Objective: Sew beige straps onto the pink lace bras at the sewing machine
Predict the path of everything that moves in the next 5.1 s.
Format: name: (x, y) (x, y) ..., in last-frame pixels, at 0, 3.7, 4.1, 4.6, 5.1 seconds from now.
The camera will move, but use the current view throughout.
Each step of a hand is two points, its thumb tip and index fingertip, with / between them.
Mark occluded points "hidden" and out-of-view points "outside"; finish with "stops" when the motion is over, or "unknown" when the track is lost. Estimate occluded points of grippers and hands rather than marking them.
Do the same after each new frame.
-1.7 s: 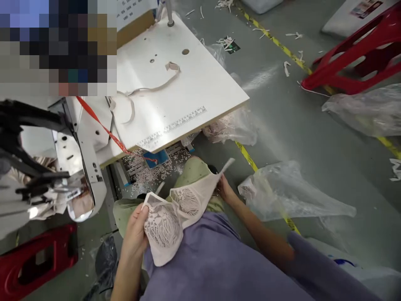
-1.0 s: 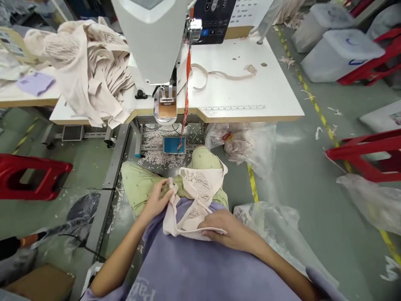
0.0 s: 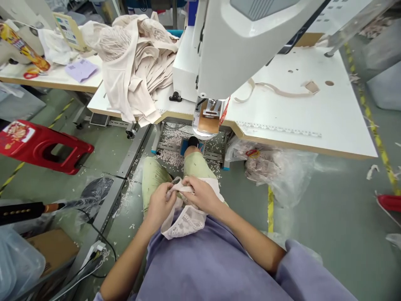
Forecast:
pink lace bra: (188, 211) (224, 176) (219, 177) (213, 177) (216, 194)
beige strap: hidden hidden (296, 72) (248, 131) (194, 195)
beige strap: hidden hidden (284, 71) (294, 79) (294, 79)
left hand: (174, 191)/(175, 189) (204, 165)/(197, 161) unknown
right hand: (183, 191)/(182, 184) (262, 70)/(276, 54) (302, 66)/(297, 66) (235, 144)/(229, 145) (194, 197)/(183, 200)

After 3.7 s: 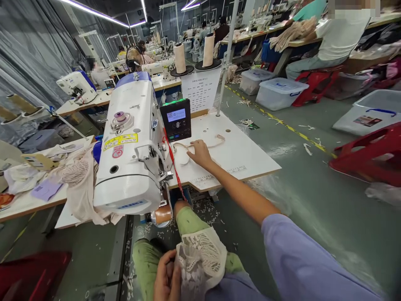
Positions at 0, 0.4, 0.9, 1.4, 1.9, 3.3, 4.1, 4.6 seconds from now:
pink lace bra: (200, 261) (196, 265) (190, 270) (206, 282) (203, 284) (199, 254) (195, 246) (183, 238)
beige strap: hidden (206, 146) (200, 200) (188, 299) (183, 274) (192, 215) (192, 210) (184, 198)
beige strap: hidden (200, 148) (206, 156) stops
right hand: (188, 151)/(190, 141) (206, 144)/(204, 143) (195, 220)/(194, 218) (194, 292)/outside (201, 232)/(202, 235) (190, 214)/(190, 215) (191, 203)/(191, 205) (182, 194)/(182, 195)

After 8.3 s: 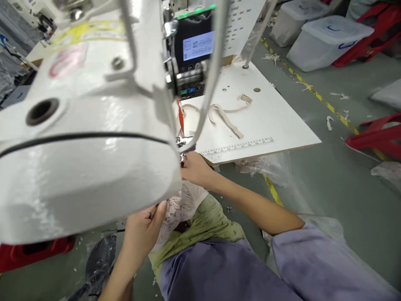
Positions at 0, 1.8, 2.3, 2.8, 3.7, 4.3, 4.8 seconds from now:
pink lace bra: (180, 205) (185, 200) (186, 200) (188, 198) (178, 205) (181, 203) (211, 250)
left hand: (165, 201)/(170, 196) (188, 210)/(179, 192) (184, 207)/(178, 189) (182, 208)/(178, 189) (157, 196)/(154, 197) (162, 193)/(155, 192) (202, 235)/(209, 225)

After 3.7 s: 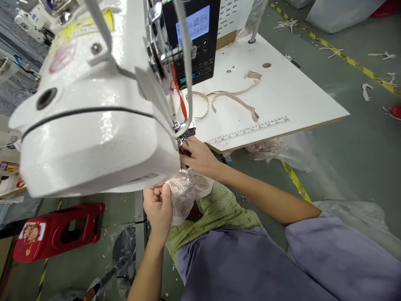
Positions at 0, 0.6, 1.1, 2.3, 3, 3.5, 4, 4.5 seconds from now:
pink lace bra: (185, 192) (189, 190) (220, 231) (194, 227) (214, 220) (228, 231) (224, 230) (221, 230)
beige strap: hidden hidden (200, 186) (166, 210) (176, 211) hidden hidden hidden
left hand: (165, 185)/(163, 187) (169, 182)/(163, 182) (211, 218)/(218, 210) (168, 226)/(173, 219) (203, 200)/(207, 202) (212, 207)/(211, 217) (204, 208)/(203, 218) (198, 208)/(198, 217)
right hand: (177, 154)/(175, 155) (178, 153)/(178, 153) (199, 178)/(204, 181) (210, 188)/(210, 180) (228, 238)/(236, 243) (213, 111)/(217, 110) (219, 108)/(222, 106) (196, 107)/(195, 113)

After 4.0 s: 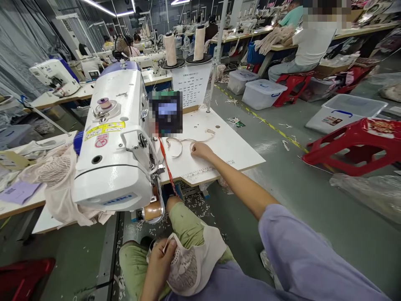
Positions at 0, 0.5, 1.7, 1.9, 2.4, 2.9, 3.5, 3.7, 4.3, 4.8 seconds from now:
pink lace bra: (194, 263) (192, 262) (181, 281) (166, 285) (185, 280) (181, 266) (178, 253) (175, 254) (159, 245) (167, 248)
beige strap: (175, 147) (172, 147) (178, 230) (176, 228) (180, 222) (187, 221) (173, 222) (170, 211) hidden hidden
left hand: (177, 239)/(178, 252) (172, 239)/(173, 252) (160, 249)/(161, 264) (147, 253)/(147, 268) (169, 243)/(170, 256) (167, 241)/(162, 227) (169, 245)/(174, 253) (164, 242)/(165, 232) (150, 229)/(157, 216) (153, 235)/(160, 223)
right hand: (191, 152)/(193, 151) (172, 152)/(172, 155) (190, 210)/(191, 208) (203, 198)/(204, 200) (189, 223)/(183, 238) (186, 223)/(185, 227) (168, 233)/(164, 239) (164, 220)/(163, 225) unknown

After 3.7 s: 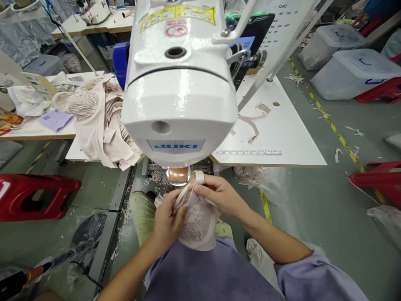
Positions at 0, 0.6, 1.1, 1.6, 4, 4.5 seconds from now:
pink lace bra: (196, 219) (180, 206) (188, 210) (193, 211) (187, 204) (187, 204)
left hand: (184, 204)/(185, 195) (173, 188)/(181, 178) (175, 195)/(184, 186) (178, 194)/(183, 187) (179, 178)/(185, 174) (179, 177)/(185, 174)

